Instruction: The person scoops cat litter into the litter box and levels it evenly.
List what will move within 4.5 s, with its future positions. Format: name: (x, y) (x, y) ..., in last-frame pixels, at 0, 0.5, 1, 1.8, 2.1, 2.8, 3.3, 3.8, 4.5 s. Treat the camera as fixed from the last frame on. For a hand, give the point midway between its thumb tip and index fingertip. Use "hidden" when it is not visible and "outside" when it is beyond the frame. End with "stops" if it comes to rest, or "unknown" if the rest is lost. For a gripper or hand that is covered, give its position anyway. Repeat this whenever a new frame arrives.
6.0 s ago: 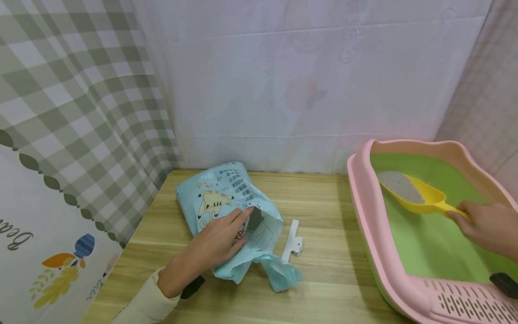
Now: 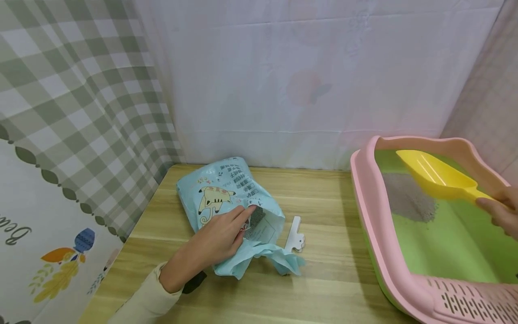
yellow plastic scoop: hidden (435, 176) (385, 193) (319, 243) (304, 244) (281, 234) (274, 236) (264, 229) (258, 226)

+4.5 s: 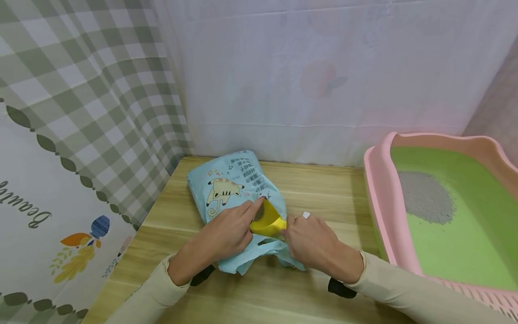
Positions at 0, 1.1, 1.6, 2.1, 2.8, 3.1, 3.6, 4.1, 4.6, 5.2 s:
yellow plastic scoop: (267, 221) (270, 218) (274, 221) (280, 225) (293, 234) (298, 236) (303, 242) (307, 244) (311, 247) (320, 254)
right hand: (286, 236) (295, 235) (299, 243) (305, 250) (321, 262) (327, 266) (337, 273) (342, 274) (349, 280) (360, 290)

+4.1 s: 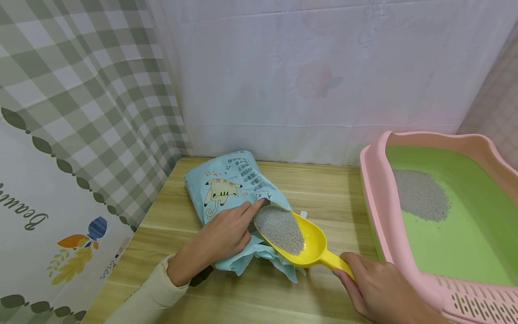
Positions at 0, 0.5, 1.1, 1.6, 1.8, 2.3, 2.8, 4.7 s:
yellow plastic scoop: (304, 243) (308, 246) (317, 253) (329, 254) (333, 254) (347, 242) (362, 226) (441, 194)
right hand: (338, 272) (345, 278) (356, 287) (371, 293) (377, 292) (391, 285) (404, 269) (484, 221)

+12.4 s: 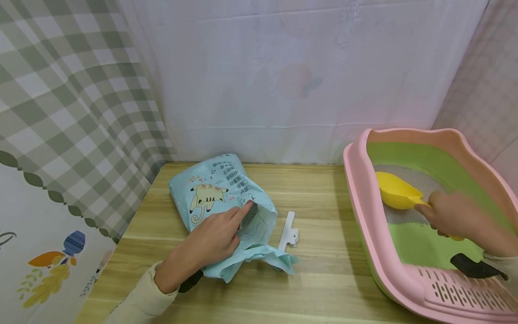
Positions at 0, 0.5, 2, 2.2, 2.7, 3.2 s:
yellow plastic scoop: (402, 193) (398, 214) (431, 174) (414, 175) (366, 179) (335, 175)
right hand: (424, 217) (424, 236) (473, 197) (451, 200) (398, 204) (361, 195)

